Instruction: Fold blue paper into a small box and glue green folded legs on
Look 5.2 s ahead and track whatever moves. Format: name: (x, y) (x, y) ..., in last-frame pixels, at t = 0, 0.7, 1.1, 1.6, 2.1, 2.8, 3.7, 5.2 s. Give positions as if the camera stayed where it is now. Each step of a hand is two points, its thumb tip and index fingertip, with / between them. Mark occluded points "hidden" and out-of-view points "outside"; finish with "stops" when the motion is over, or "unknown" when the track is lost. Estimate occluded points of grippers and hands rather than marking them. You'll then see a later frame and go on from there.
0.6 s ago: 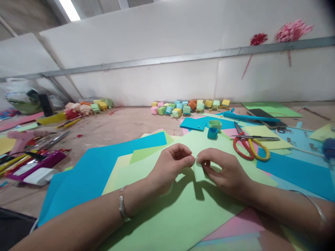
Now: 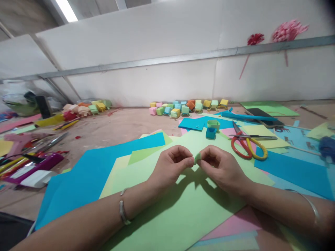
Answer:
green accordion-folded paper strip: (197, 160) (195, 160) (198, 169) (198, 166) (194, 165) (198, 162) (200, 178) (210, 165)
left hand: (198, 160)/(191, 159) (200, 166)/(192, 163) (194, 171)/(194, 165) (204, 173)/(193, 164) (198, 159)/(191, 158) (200, 168)/(196, 163) (207, 176)/(197, 180) (192, 149)/(187, 152)
right hand: (198, 159)/(200, 162) (198, 163)/(198, 165) (205, 166)/(199, 168) (200, 167)/(199, 164) (202, 165)/(196, 165) (199, 164)/(200, 158) (205, 180)/(206, 183) unknown

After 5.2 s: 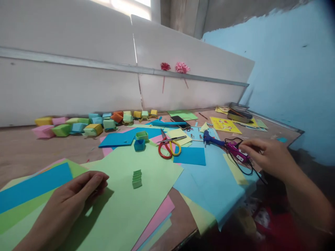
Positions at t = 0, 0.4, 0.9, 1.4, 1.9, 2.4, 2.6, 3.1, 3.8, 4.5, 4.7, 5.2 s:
pale yellow paper strip: (235, 169) (231, 166) (204, 175) (123, 185) (128, 185) (131, 198) (131, 211) (122, 204) hidden hidden hidden hidden
long light green paper strip: (145, 126) (145, 126) (145, 126) (145, 126) (145, 126) (145, 126) (145, 126) (145, 126) (123, 161) (124, 174) (126, 171) (127, 170)
left hand: (107, 173)/(106, 178) (111, 175)/(107, 180) (111, 176)/(111, 178) (107, 184)/(112, 182) (110, 183)/(111, 190) (115, 194)/(117, 198) (117, 198)/(119, 201) (111, 193)/(114, 195) (95, 175)/(107, 165) (93, 167)/(99, 172) (100, 169)/(108, 174) (101, 172)/(106, 177)
right hand: (241, 146)/(240, 150) (240, 180)/(237, 185) (212, 182)/(210, 183) (140, 183)/(137, 181) (142, 180)/(148, 183) (177, 137)/(179, 142) (165, 137)/(166, 132) (147, 126)/(148, 123) (122, 183)/(124, 183) (110, 184)/(118, 191) (114, 177)/(130, 182) (118, 175)/(131, 180)

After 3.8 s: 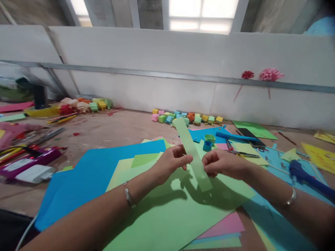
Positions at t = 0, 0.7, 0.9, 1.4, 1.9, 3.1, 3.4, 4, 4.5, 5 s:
long light green paper strip: (192, 154) (190, 165) (191, 163) (192, 162) (193, 152) (194, 176) (194, 183) (198, 193) stops
left hand: (195, 158)/(195, 153) (190, 151)/(187, 156) (193, 155)/(193, 160) (194, 157)/(191, 162) (185, 146)/(184, 152) (184, 181)/(185, 183) (179, 182)/(183, 187) (183, 184)/(180, 193) (182, 185)/(181, 195) (184, 190)/(183, 198)
right hand: (206, 173)/(206, 174) (197, 169)/(198, 177) (196, 165)/(204, 175) (197, 165)/(204, 174) (203, 156)/(203, 153) (207, 179)/(206, 185) (210, 180)/(209, 188) (211, 183)/(213, 196) (209, 193)/(214, 206) (208, 195)/(214, 208)

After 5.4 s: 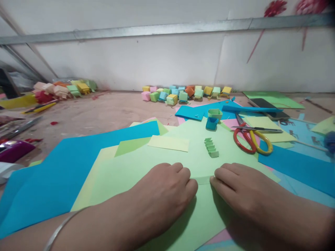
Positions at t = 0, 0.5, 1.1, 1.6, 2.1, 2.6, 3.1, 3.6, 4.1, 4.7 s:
long light green paper strip: (203, 181) (204, 180) (197, 172) (192, 180) (204, 181) (201, 182) (202, 167) (210, 175) (200, 170) (198, 166)
left hand: (180, 189)/(180, 198) (187, 193)/(190, 192) (181, 205)/(174, 199) (175, 194)/(169, 197) (188, 174)/(186, 148) (194, 196)/(196, 182) (191, 168)/(194, 174) (202, 190)/(202, 190) (210, 171)/(209, 171) (207, 168)/(202, 165)
right hand: (221, 184)/(224, 199) (220, 197)/(210, 188) (238, 203)/(228, 194) (220, 207)/(214, 199) (221, 166)/(219, 177) (210, 180)/(215, 188) (211, 165)/(211, 170) (210, 156)/(214, 168) (200, 168)/(207, 185) (199, 180)/(211, 190)

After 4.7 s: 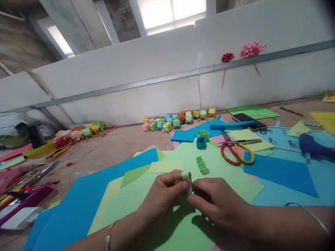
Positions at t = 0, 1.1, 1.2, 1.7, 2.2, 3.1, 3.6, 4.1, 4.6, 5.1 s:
long light green paper strip: (187, 183) (192, 182) (191, 181) (193, 181) (195, 183) (192, 180) (190, 180) (190, 187) (192, 184) (192, 191)
left hand: (192, 184)/(191, 183) (197, 188)/(193, 193) (195, 185)/(192, 190) (182, 179)/(187, 185) (187, 189)/(189, 180) (184, 182)/(185, 186) (187, 183)/(181, 188) (193, 195)/(192, 186) (190, 188)/(190, 190) (194, 195)/(192, 198)
right hand: (190, 197)/(201, 204) (195, 188)/(203, 201) (193, 190)/(199, 200) (192, 187)/(192, 180) (196, 184)/(195, 189) (194, 183)/(195, 186) (194, 179)/(195, 189) (198, 181)/(203, 191) (195, 184)/(197, 189) (197, 187)/(195, 193)

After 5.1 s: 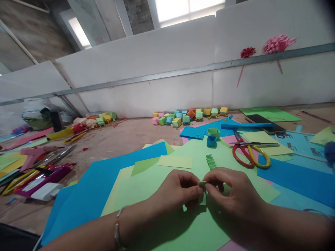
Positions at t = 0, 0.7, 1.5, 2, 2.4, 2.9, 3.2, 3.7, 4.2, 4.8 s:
long light green paper strip: (203, 188) (202, 186) (207, 199) (202, 189) (204, 188) (200, 179) (201, 181) (202, 185) stops
left hand: (205, 192)/(202, 195) (210, 187)/(201, 192) (211, 192)/(206, 195) (200, 188)/(200, 195) (204, 184)/(201, 192) (191, 171)/(197, 176) (189, 174)/(198, 180) (193, 183)/(204, 186) (195, 185)/(203, 190) (204, 190)/(207, 190)
right hand: (208, 185)/(206, 190) (208, 187)/(205, 190) (216, 189)/(208, 196) (202, 187)/(210, 197) (206, 187)/(212, 197) (201, 173)/(201, 188) (201, 182)/(202, 185) (201, 191)/(204, 192) (204, 191)/(209, 196) (206, 188)/(208, 188)

